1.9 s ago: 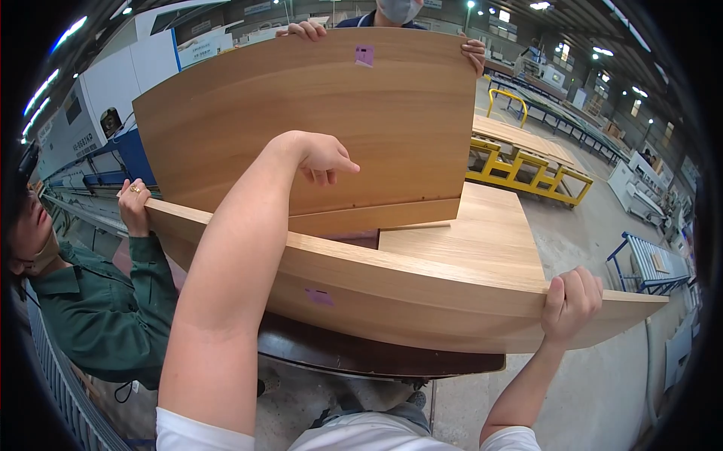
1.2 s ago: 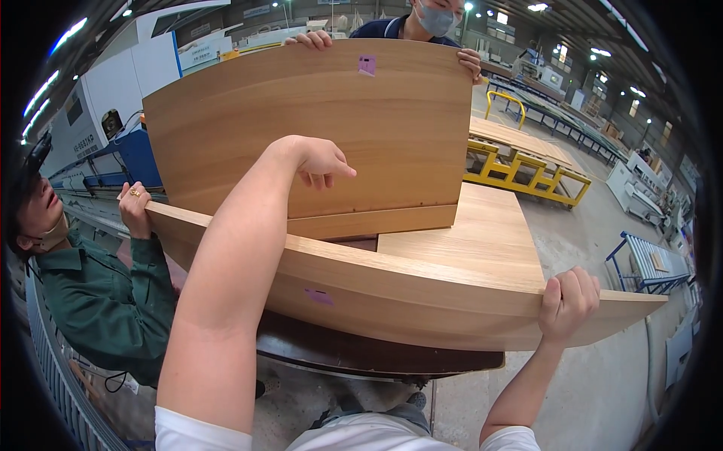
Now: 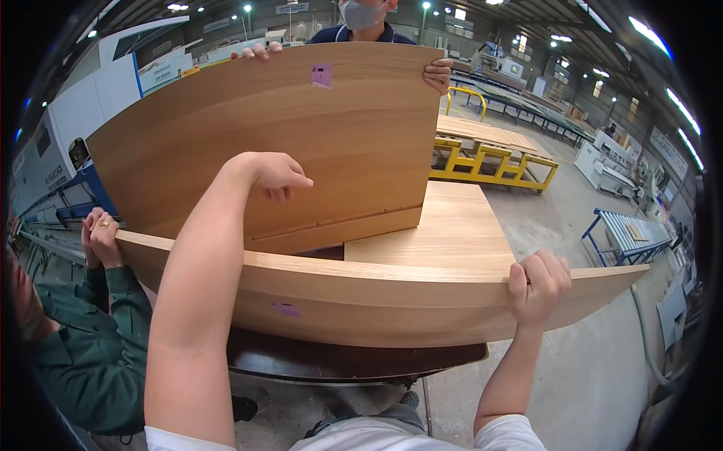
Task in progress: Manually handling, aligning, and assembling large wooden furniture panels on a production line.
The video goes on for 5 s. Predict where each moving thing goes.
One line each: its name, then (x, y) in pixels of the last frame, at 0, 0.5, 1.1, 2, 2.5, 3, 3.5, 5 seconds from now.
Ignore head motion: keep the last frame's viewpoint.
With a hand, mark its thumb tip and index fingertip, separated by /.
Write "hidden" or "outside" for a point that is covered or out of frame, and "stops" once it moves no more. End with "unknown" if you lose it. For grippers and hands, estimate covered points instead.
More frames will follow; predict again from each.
large wooden panel with purple sticker: (345, 308) (342, 306) (343, 309) (345, 309) (344, 311) (342, 313) (345, 312) (325, 311)
right hand: (511, 261)/(526, 280) (507, 261)/(521, 279) (511, 263)/(524, 281) (512, 261)/(527, 281) (514, 262)/(526, 280) (516, 262)/(526, 279) (510, 264)/(527, 281) (446, 289)/(455, 268)

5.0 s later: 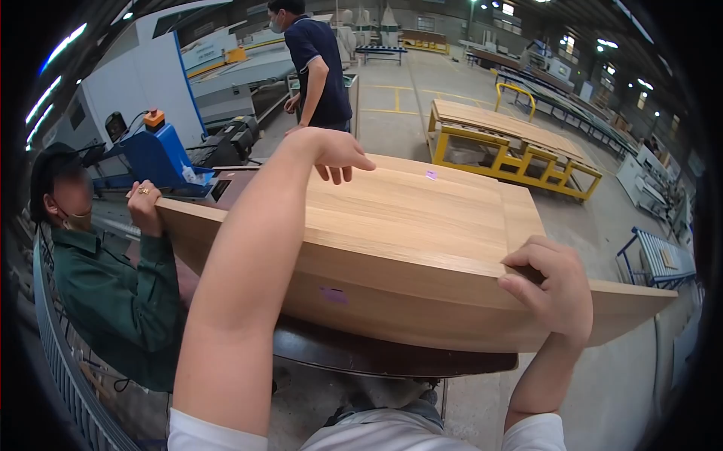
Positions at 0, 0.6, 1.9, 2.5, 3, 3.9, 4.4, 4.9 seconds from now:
large wooden panel with purple sticker: (378, 297) (370, 292) (360, 281) (355, 282) (363, 273) (511, 242) (622, 310) (626, 281)
left hand: (372, 167)/(358, 168) (377, 167)/(363, 167) (452, 137)/(447, 132) (348, 334)/(350, 331) (357, 331)/(372, 330) (354, 296)/(396, 272) (559, 287)/(558, 283) (584, 263)/(585, 269)
right hand: (502, 286)/(513, 265) (488, 288)/(528, 268) (512, 291)/(549, 283) (508, 238)/(548, 239) (518, 235)/(551, 232) (671, 317)/(673, 320) (657, 360)/(657, 372) (662, 324)/(666, 336)

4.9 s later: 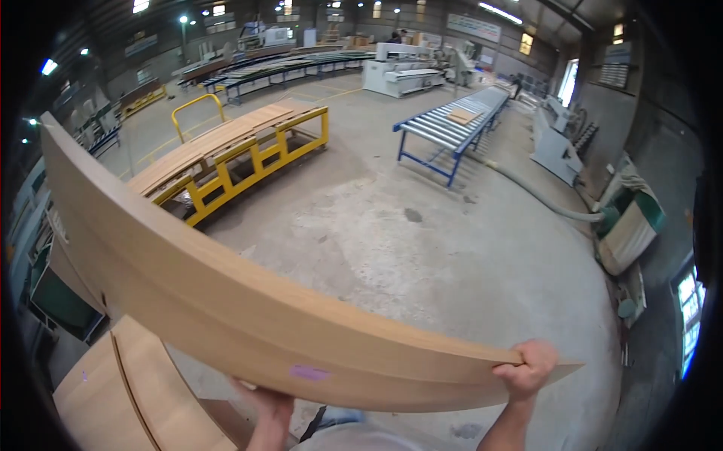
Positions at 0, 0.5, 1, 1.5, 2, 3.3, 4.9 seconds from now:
large wooden panel with purple sticker: (316, 355) (301, 208) (270, 154) (256, 118) (244, 109) (244, 133) (250, 162)
left hand: (228, 377)/(257, 352) (251, 237)/(272, 231) (241, 196)/(251, 191) (233, 155)/(238, 151) (236, 136)/(239, 136) (249, 137)/(251, 140) (255, 137)/(255, 143)
right hand: (477, 375)/(512, 360) (397, 183)/(426, 186) (319, 113)/(335, 108) (275, 83)/(285, 77) (267, 81)/(275, 77) (250, 114)/(257, 112) (310, 109)/(315, 111)

